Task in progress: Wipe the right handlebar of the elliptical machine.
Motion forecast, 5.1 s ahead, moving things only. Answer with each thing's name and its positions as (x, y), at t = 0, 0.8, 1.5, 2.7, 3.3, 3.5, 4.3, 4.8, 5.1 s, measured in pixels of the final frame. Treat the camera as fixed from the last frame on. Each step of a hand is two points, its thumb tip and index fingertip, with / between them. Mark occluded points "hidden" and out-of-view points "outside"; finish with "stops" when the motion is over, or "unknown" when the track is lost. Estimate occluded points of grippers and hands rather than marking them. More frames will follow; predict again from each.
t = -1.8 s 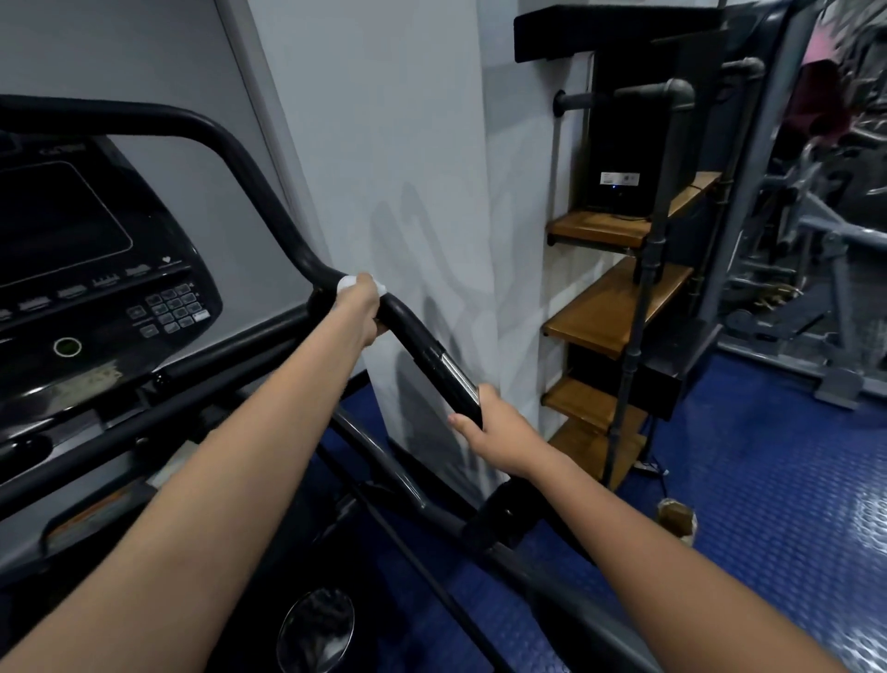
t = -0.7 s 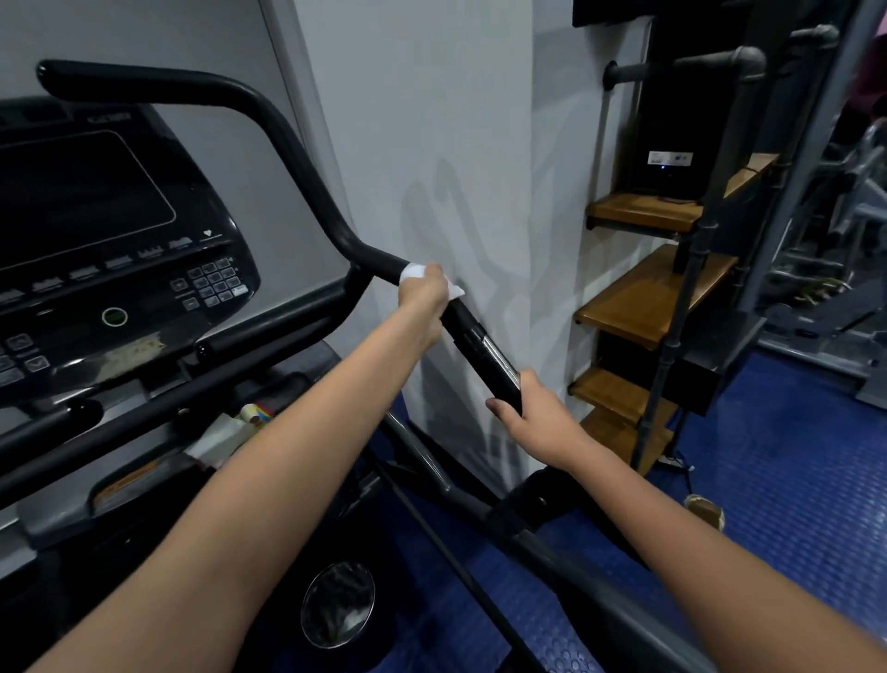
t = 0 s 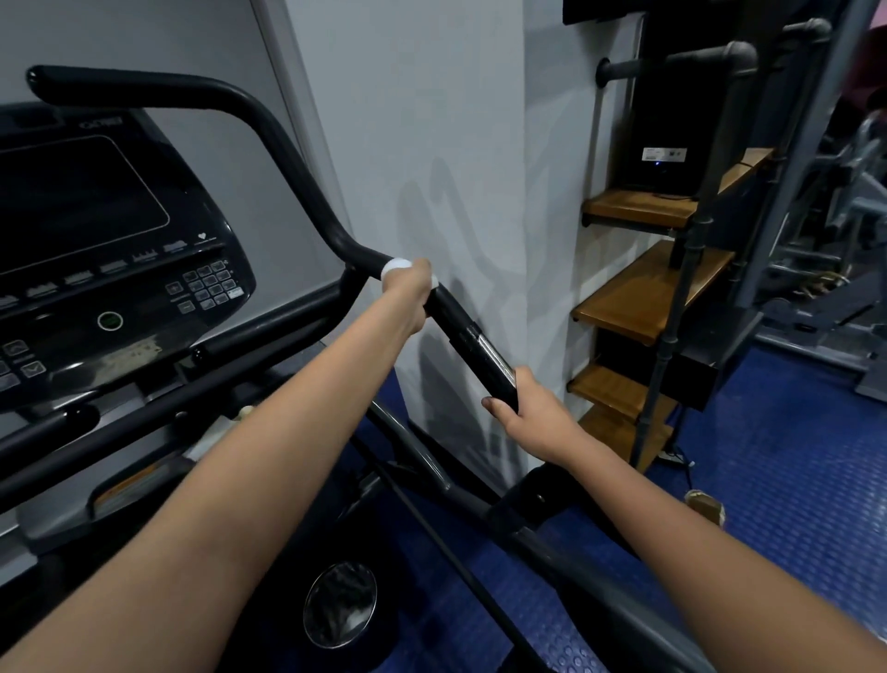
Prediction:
white cleaning wipe: (405, 271) (396, 263) (375, 248) hidden (526, 403) (496, 363) (506, 377) stops
left hand: (426, 271)/(426, 274) (415, 265)/(418, 265) (394, 263)/(354, 269) (492, 303)/(469, 322) (535, 371)/(516, 377) (503, 323)/(474, 337) (513, 339)/(474, 353) (579, 443)/(528, 437) (507, 341)/(469, 354)
right hand: (487, 397)/(505, 385) (486, 398)/(502, 386) (488, 399)/(503, 389) (542, 468)/(558, 461) (559, 490)/(567, 472) (571, 505)/(577, 481) (595, 526)/(604, 508) stops

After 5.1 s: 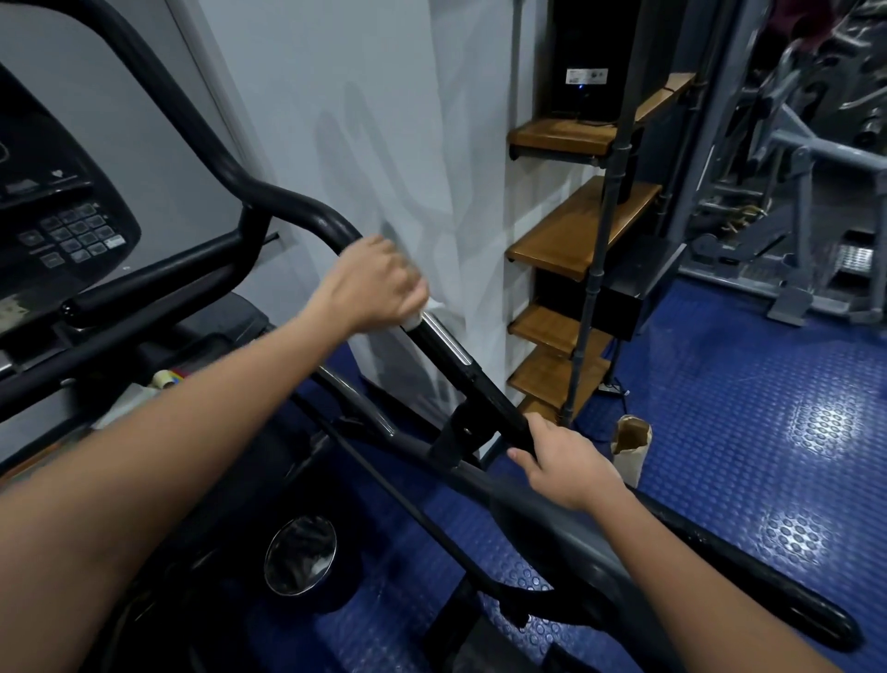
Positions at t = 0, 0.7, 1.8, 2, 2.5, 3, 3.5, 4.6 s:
white cleaning wipe: (420, 311) (423, 307) (475, 388) (485, 402) (400, 285) (429, 360) (416, 292) (422, 343)
left hand: (417, 275)/(380, 291) (416, 286)/(393, 287) (454, 302)/(421, 307) (498, 367)/(457, 370) (394, 287)/(345, 280) (417, 347)/(447, 361) (366, 291)/(406, 300) (434, 336)/(455, 340)

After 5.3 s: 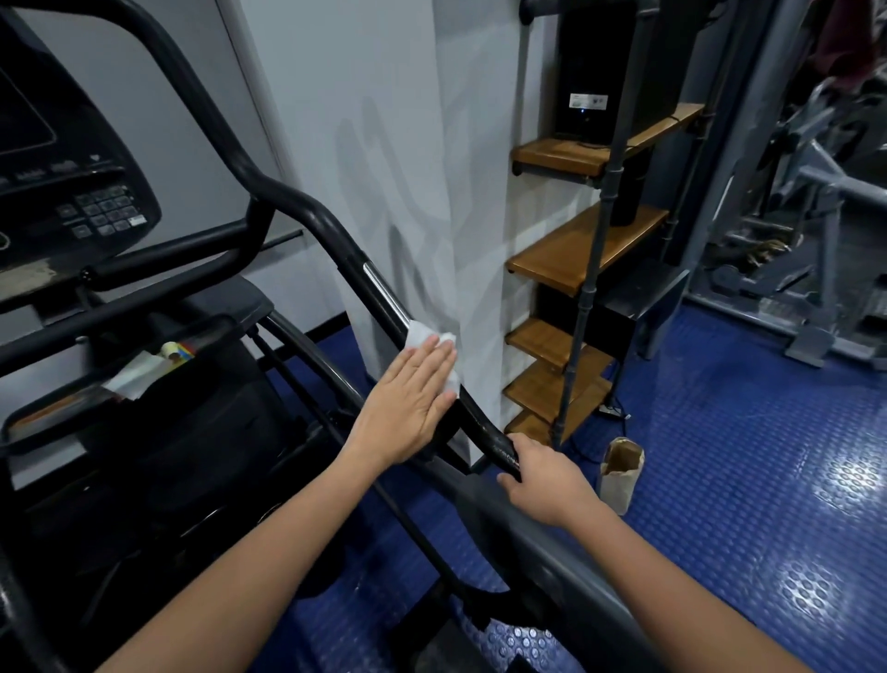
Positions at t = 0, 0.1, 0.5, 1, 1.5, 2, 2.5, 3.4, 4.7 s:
white cleaning wipe: (432, 347) (442, 357) (473, 405) (525, 458) (502, 439) (480, 422) (523, 459) hidden (464, 389)
left hand: (449, 390)/(448, 349) (461, 400)/(461, 365) (475, 437)/(489, 403) (523, 450)/(516, 451) (488, 397)/(461, 416) (479, 409)/(469, 398) (520, 485)/(529, 445) (471, 430)/(495, 432) (486, 422)/(474, 391)
right hand: (499, 471)/(504, 443) (501, 471)/(506, 446) (546, 506)/(562, 496) (552, 511)/(572, 502) (570, 526)/(583, 514) (571, 532)/(590, 528) stops

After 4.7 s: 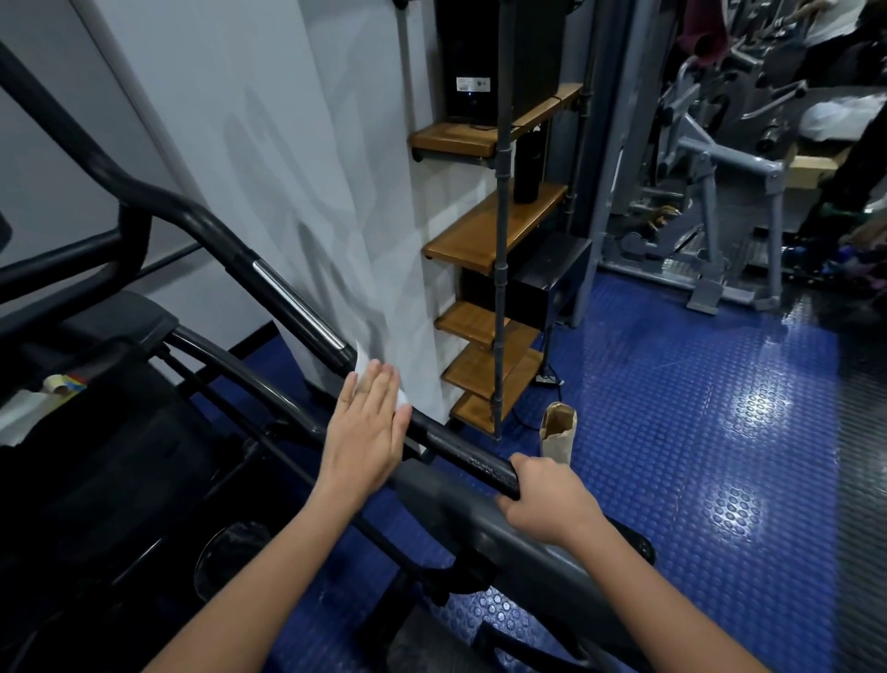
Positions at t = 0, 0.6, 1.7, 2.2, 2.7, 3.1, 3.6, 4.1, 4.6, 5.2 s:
white cleaning wipe: (377, 375) (380, 370) (451, 423) (461, 437) (486, 455) (511, 463) (425, 427) (508, 488) (502, 480) (458, 453)
left hand: (400, 403)/(389, 375) (416, 398)/(404, 407) (448, 392)/(434, 422) (449, 421)/(440, 439) (474, 446)/(469, 461) (500, 455)/(498, 475) (442, 432)/(401, 433) (510, 472)/(525, 499) (505, 458)/(515, 488) (468, 435)/(466, 460)
right hand: (496, 493)/(512, 485) (499, 494)/(512, 485) (542, 522)/(555, 515) (544, 521)/(560, 512) (547, 521)/(566, 513) (549, 525)/(565, 515) (550, 521)/(566, 513) (554, 523)/(568, 504) (559, 526)/(571, 500) (559, 532)/(565, 481)

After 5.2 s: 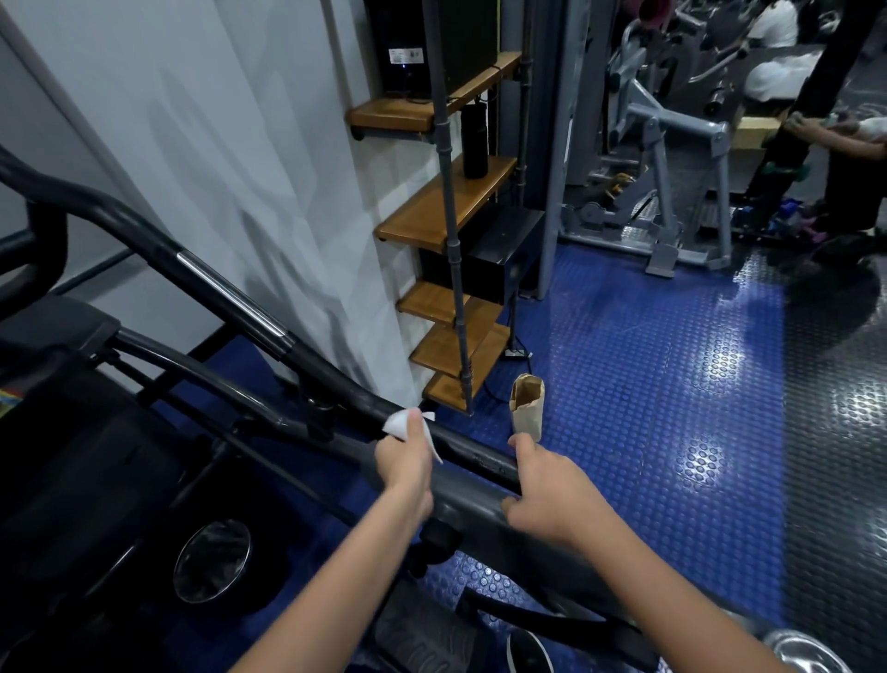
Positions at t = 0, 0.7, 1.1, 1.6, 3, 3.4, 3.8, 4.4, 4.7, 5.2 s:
white cleaning wipe: (410, 429) (498, 458) (559, 479) (484, 462) (542, 484) (509, 452) (547, 490) (566, 498) (596, 502) (469, 442)
left hand: (417, 410)/(419, 435) (499, 448)/(511, 436) (558, 507)/(571, 475) (485, 454)/(484, 446) (527, 500)/(530, 466) (490, 429)/(474, 450) (533, 509)/(537, 470) (531, 502)/(563, 469) (632, 505)/(565, 507) (476, 423)/(440, 436)
right hand: (505, 493)/(511, 445) (563, 459)/(540, 472) (581, 510)/(563, 500) (582, 581)/(594, 522) (577, 593)/(589, 527) (577, 595)/(588, 528) (578, 595)/(588, 530) (578, 593)/(587, 527) (579, 595)/(592, 533) (579, 593)/(587, 527)

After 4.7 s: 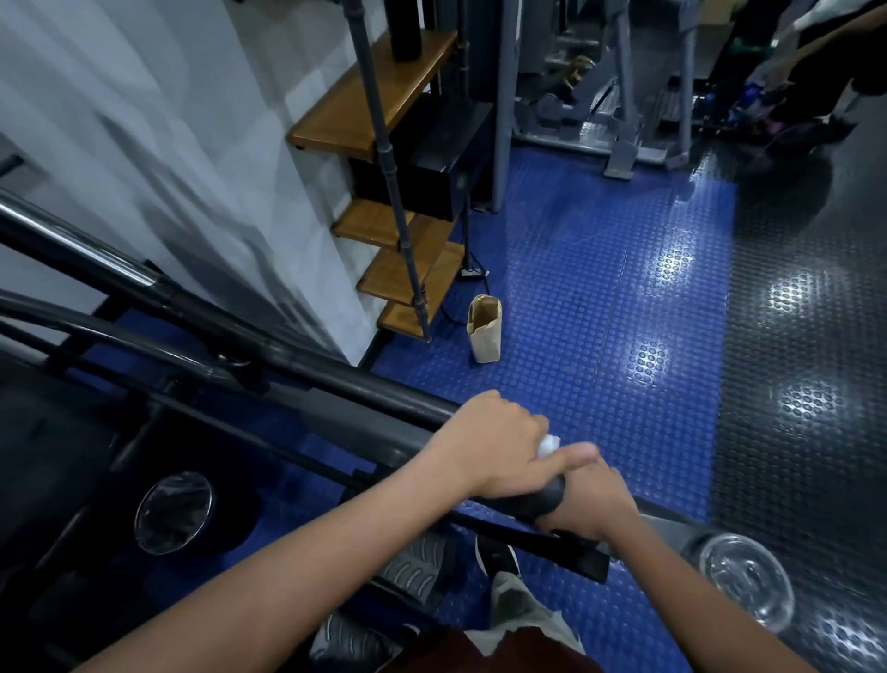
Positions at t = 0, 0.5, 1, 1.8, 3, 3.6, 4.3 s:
white cleaning wipe: (547, 445) (408, 390) hidden hidden (460, 415) (449, 414) (449, 401)
left hand: (585, 448)/(514, 453) (414, 369)/(375, 386) (546, 427)/(523, 448) (484, 387)/(459, 408) (458, 447)/(461, 402) (424, 428)/(449, 387) (456, 379)/(417, 399)

